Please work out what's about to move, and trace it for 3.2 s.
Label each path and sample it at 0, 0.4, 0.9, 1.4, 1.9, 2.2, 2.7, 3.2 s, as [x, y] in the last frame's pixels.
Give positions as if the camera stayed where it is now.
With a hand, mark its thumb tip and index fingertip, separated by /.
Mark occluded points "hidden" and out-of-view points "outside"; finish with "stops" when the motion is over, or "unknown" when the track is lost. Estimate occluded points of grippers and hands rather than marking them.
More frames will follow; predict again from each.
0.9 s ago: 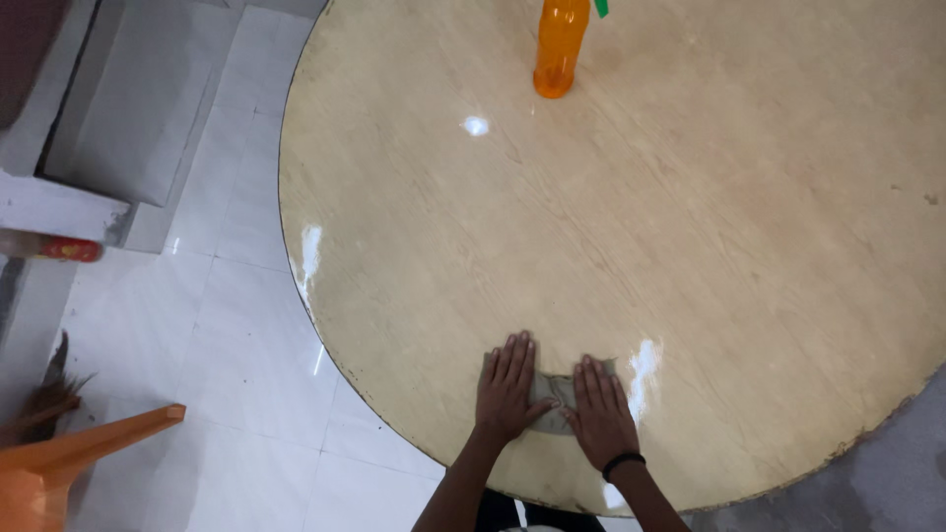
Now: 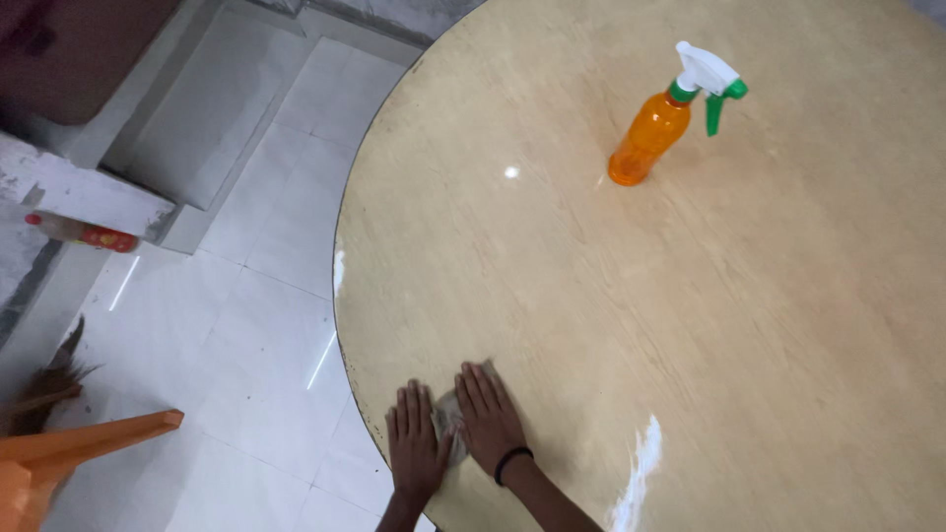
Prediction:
grey cleaning cloth: [449, 420] [602, 478] [529, 317] [518, 477] [612, 383] [497, 293] [524, 465] [588, 364]
left hand: [452, 422]/[419, 385] [595, 489]/[605, 435] [523, 325]/[503, 282] [520, 479]/[508, 437] [609, 383]/[611, 331] [490, 297]/[468, 261] [522, 476]/[519, 425] [585, 370]/[573, 313]
right hand: [456, 420]/[463, 375] [603, 482]/[636, 445] [537, 313]/[563, 273] [522, 479]/[525, 433] [624, 386]/[666, 359] [506, 291]/[530, 252] [529, 471]/[546, 426] [596, 364]/[632, 334]

